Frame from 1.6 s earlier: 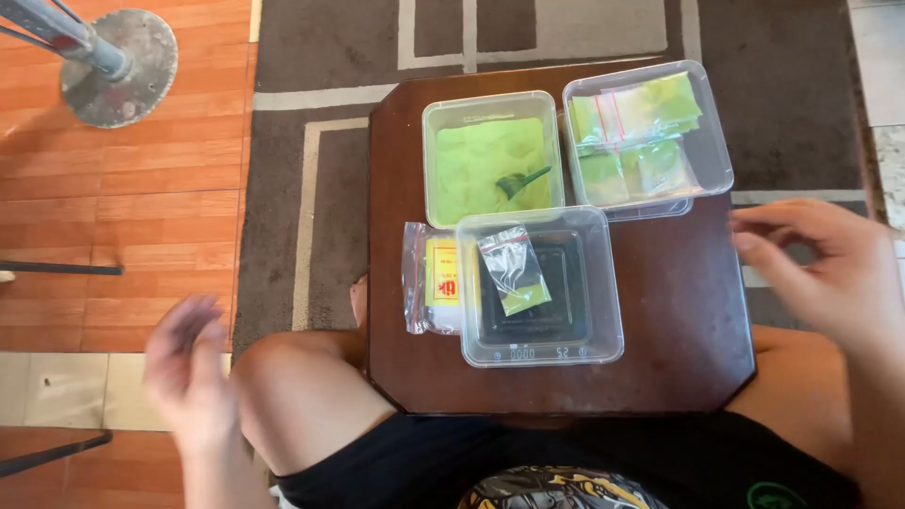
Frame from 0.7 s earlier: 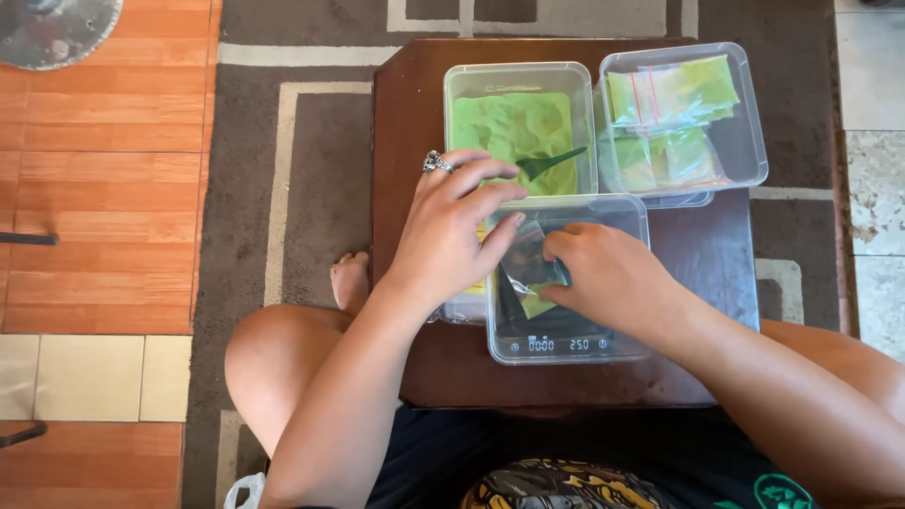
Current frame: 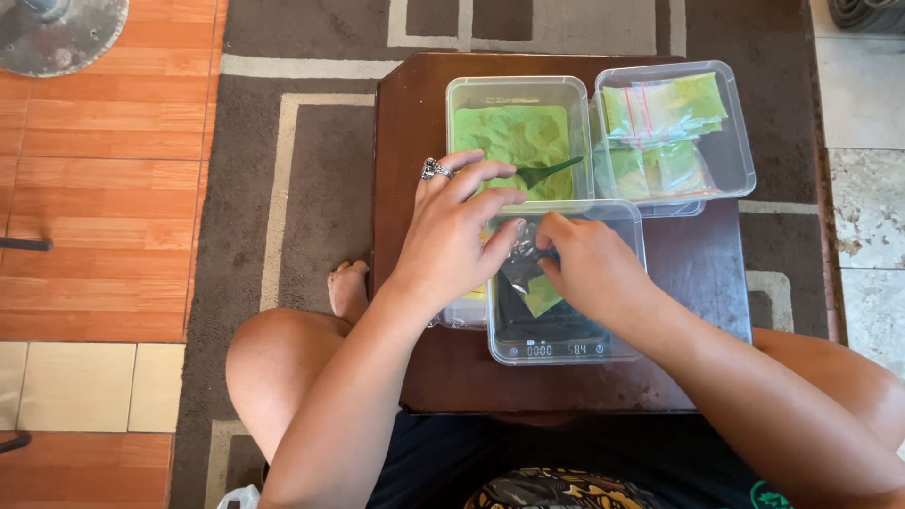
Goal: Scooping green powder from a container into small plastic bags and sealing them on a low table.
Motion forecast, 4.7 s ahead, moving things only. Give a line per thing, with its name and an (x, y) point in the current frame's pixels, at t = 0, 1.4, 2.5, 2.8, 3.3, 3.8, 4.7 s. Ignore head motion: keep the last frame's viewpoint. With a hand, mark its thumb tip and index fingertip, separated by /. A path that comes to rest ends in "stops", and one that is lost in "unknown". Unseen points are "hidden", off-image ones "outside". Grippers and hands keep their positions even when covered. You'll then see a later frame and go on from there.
small zip bag of green powder: (532, 274) (550, 268) (581, 283) (574, 275) (551, 280) (550, 253) (641, 100)
left hand: (516, 223)/(524, 201) (556, 266)/(558, 262) (548, 268)/(548, 270) (542, 261)/(540, 260) (543, 264)/(551, 260) (508, 244)/(521, 214) (444, 208)/(444, 180)
right hand: (549, 265)/(548, 245) (577, 259)/(578, 261) (587, 300)/(591, 280) (596, 286)/(597, 281) (568, 290)/(565, 283) (579, 267)/(578, 259) (637, 147)/(612, 111)

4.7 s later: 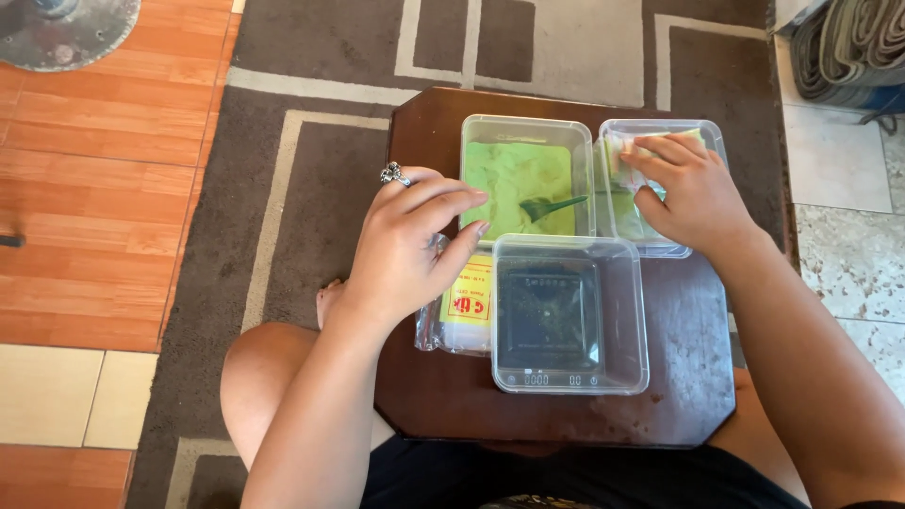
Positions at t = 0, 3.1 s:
left hand: (477, 227)/(482, 201) (435, 281)/(428, 247)
right hand: (647, 189)/(626, 154) (800, 247)/(780, 231)

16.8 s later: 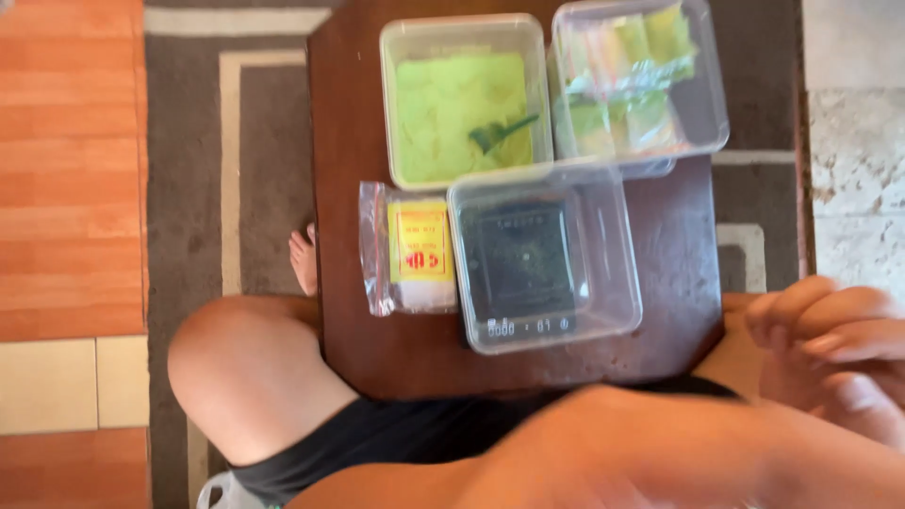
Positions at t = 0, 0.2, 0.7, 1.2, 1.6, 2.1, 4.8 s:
empty clear zip bag with red strip: hidden (553, 396) (490, 222) (516, 190) (530, 197) (528, 188) (555, 207)
left hand: (797, 427)/(792, 413) (554, 357)/(639, 308) (469, 198)/(480, 123) (464, 152)/(449, 107) (533, 228)/(515, 173) (497, 204)/(497, 189) (520, 101)/(536, 78)
right hand: (844, 386)/(823, 349) (735, 407)/(640, 330) (544, 233)/(538, 174) (554, 215)/(566, 170) (534, 231)/(567, 190) (537, 219)/(554, 166) (590, 232)/(614, 175)

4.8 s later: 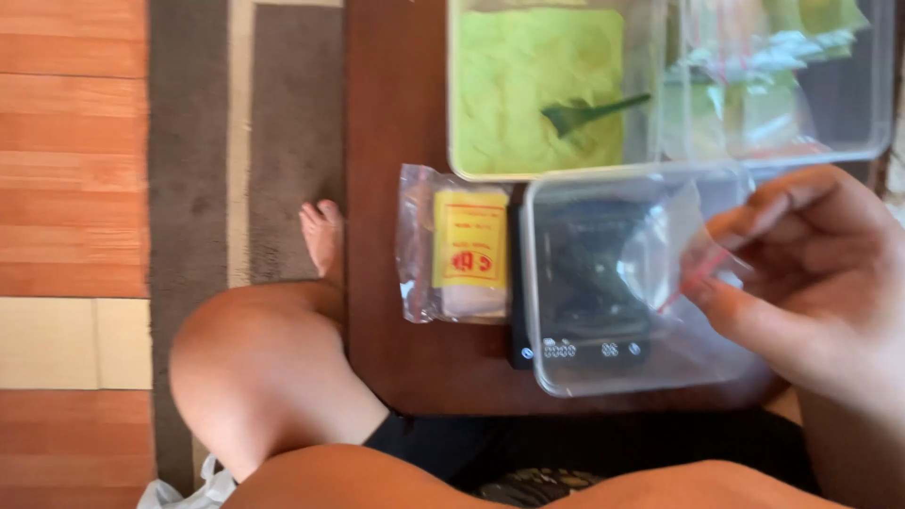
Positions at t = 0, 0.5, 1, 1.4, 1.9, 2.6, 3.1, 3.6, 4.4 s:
empty clear zip bag with red strip: (667, 254) (654, 256) (674, 279) (679, 302) (682, 333) (545, 159) (519, 125) (538, 117) (571, 127)
dark green plastic spoon: (591, 112) (591, 112) (591, 112) (591, 112) (591, 112) (591, 112) (599, 139) (699, 85) (617, 139)
right hand: (713, 298)/(768, 232) (699, 302)/(752, 241) (705, 310)/(756, 256) (702, 321)/(762, 261) (687, 331)/(722, 272) (656, 160)/(664, 120) (634, 145)/(625, 130) (777, 79)/(767, 77) (608, 150)/(595, 134)

